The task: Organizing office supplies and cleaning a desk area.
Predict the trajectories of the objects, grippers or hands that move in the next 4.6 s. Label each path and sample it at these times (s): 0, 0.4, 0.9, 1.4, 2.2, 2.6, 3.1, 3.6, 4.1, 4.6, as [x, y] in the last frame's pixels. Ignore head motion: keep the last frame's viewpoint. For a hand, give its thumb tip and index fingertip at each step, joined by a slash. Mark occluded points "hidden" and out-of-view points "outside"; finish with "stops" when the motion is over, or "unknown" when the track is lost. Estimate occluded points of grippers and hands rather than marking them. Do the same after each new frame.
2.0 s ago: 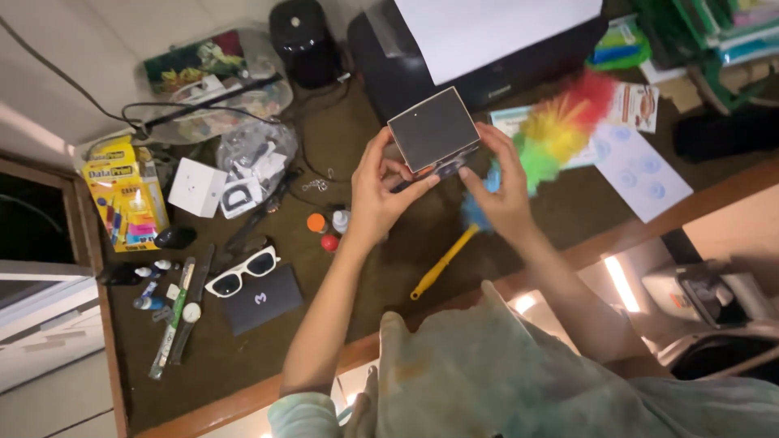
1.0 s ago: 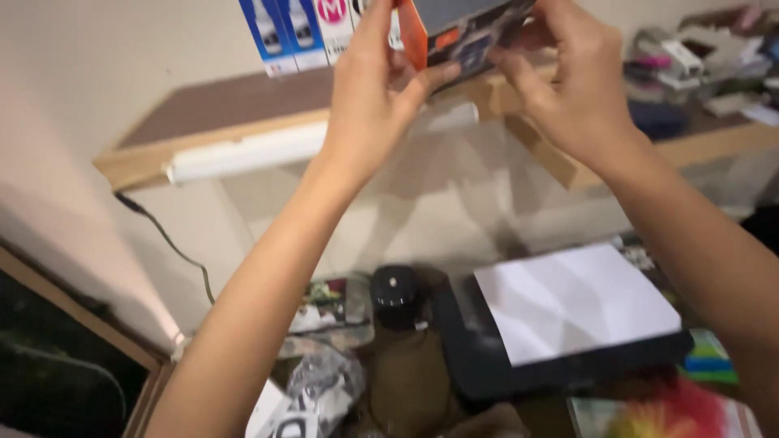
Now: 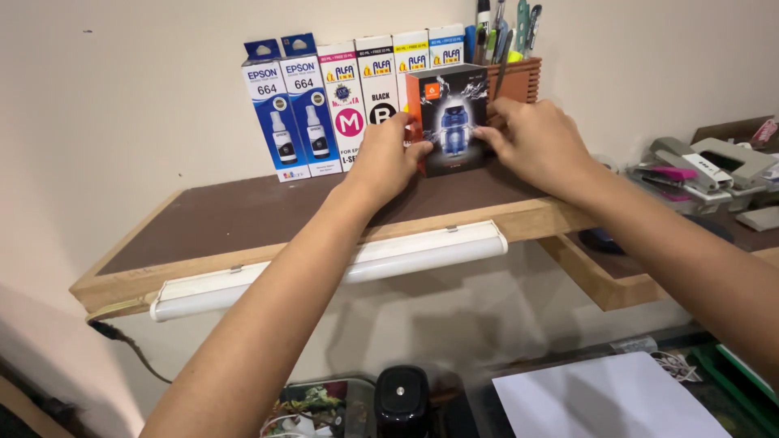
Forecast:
black and orange product box: [449, 119] [440, 135] stops
blue and white Paperline envelope box: outside outside outside outside outside outside outside outside [379, 401] [346, 217]
left hand: [428, 147]/[415, 126] [441, 119]/[423, 96] [469, 328]/[461, 288] outside outside outside outside outside [314, 383]/[296, 362] [267, 201]/[242, 174]
right hand: [478, 131]/[492, 123] [504, 132]/[516, 104] [572, 260]/[577, 227] outside/[564, 430] outside outside outside outside [492, 332]/[495, 319] [456, 178]/[457, 171]

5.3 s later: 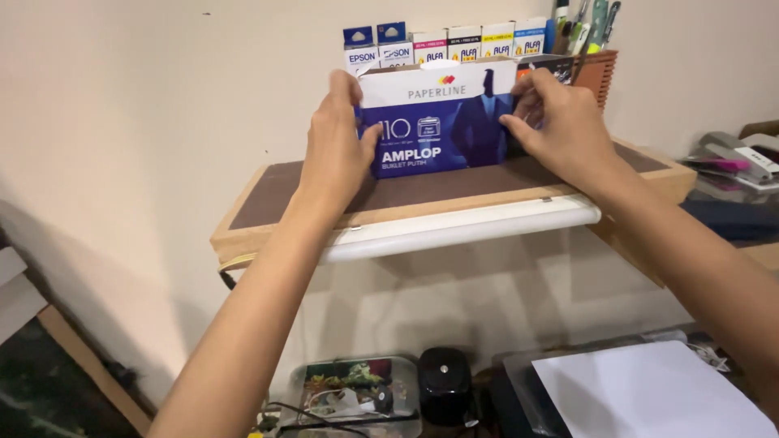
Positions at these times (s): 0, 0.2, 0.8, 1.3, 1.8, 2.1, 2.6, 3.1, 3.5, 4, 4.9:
blue and white Paperline envelope box: [437, 119] [435, 112] [433, 108] [437, 94] hidden hidden hidden hidden hidden hidden hidden
left hand: [377, 127]/[356, 96] [380, 147]/[366, 121] [385, 155]/[380, 138] [413, 180]/[401, 155] outside outside outside outside outside outside outside
right hand: [504, 119]/[516, 98] [500, 132]/[503, 114] [502, 142]/[498, 121] [549, 202]/[544, 171] outside/[541, 414] outside outside outside outside outside outside

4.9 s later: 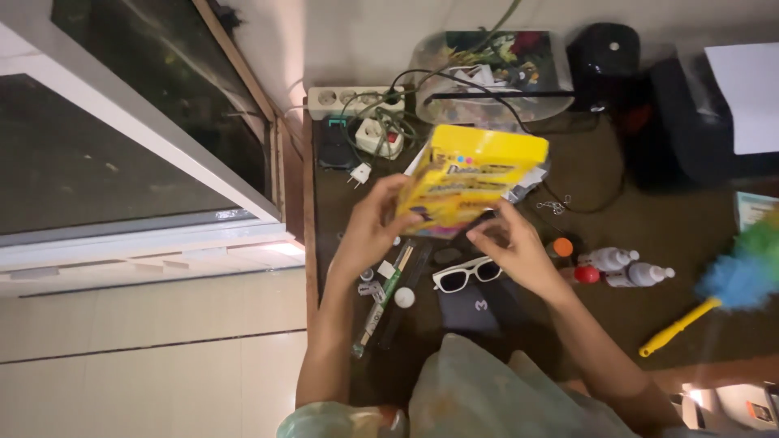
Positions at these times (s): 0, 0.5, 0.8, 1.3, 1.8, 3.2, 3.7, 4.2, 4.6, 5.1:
yellow DataPrint ink refill box: [465, 183] [611, 175] [763, 152] outside outside hidden hidden hidden hidden hidden
left hand: [420, 217]/[411, 181] [535, 241]/[537, 176] [660, 246]/[667, 168] outside unknown
right hand: [473, 238]/[481, 202] [606, 241]/[621, 191] [741, 235]/outside outside unknown

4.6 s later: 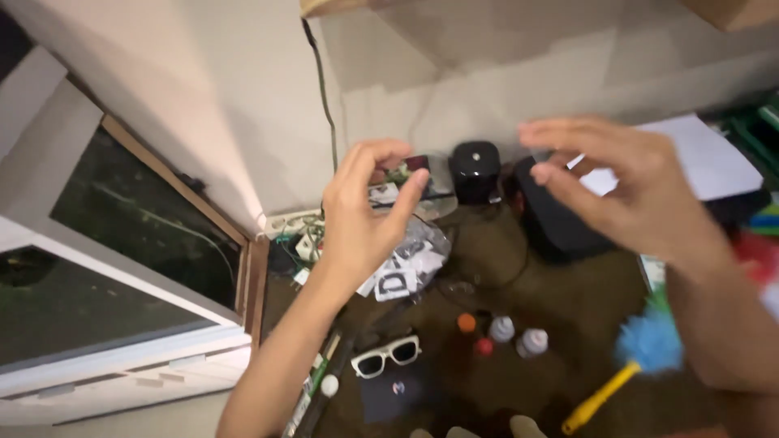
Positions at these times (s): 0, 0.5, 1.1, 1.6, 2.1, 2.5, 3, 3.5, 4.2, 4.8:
white AirPods box: [368, 285] [368, 285] [368, 285] [368, 285] [368, 285] [368, 285] [368, 285] [379, 272] [396, 276] [441, 245]
left hand: [421, 175]/[403, 149] [418, 322]/[406, 313] [428, 371]/[421, 361] [483, 364]/[478, 351] [510, 354]/[506, 341] [516, 356]/[513, 340] [438, 321]/[432, 313] [389, 285]/[357, 268] [381, 285]/[377, 274] [418, 269]/[408, 248]
right hand: [543, 173]/[527, 136] [530, 337]/[519, 319] [556, 359]/[547, 345] [570, 355]/[565, 343] [560, 343]/[567, 337] [559, 343]/[566, 333] [470, 325]/[469, 312] [409, 319]/[412, 296] [411, 299]/[421, 281] [474, 270]/[485, 244]

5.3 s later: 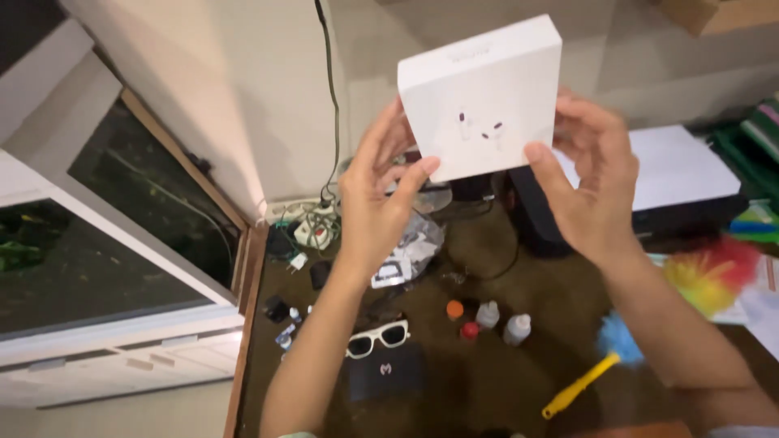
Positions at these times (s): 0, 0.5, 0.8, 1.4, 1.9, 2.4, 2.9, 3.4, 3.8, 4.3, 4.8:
white AirPods box: [480, 102] outside outside outside outside outside hidden hidden hidden hidden hidden
left hand: [432, 162]/[399, 99] outside outside outside outside outside [385, 168]/[373, 154] [413, 353]/[408, 338] [428, 405]/[426, 392] [496, 424]/[492, 416] [534, 433]/[528, 427]
right hand: [529, 151]/[559, 112] outside outside outside outside outside [548, 162]/[542, 130] [520, 366]/[518, 345] [525, 425]/[521, 414] outside outside/[577, 435]

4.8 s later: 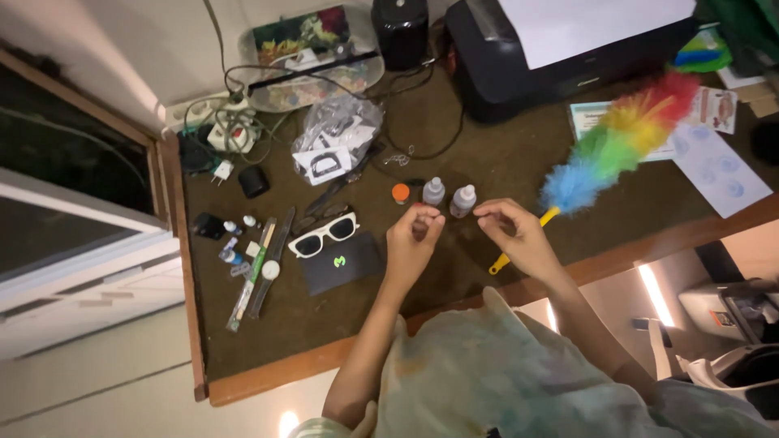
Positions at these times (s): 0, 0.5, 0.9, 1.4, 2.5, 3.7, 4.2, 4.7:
small ink bottle with white cap: [463, 201] [463, 201] [463, 201] [463, 201] [496, 189] [222, 163] outside hidden
left hand: [440, 218]/[436, 215] [400, 241]/[408, 253] [389, 259]/[387, 255] [434, 231]/[431, 225] [470, 224]/[462, 209] [360, 178]/[332, 122] outside unknown
right hand: [482, 223]/[477, 214] [453, 241]/[447, 234] [430, 253]/[423, 246] [502, 204]/[502, 194] [487, 204]/[489, 177] [354, 171]/[353, 107] outside unknown

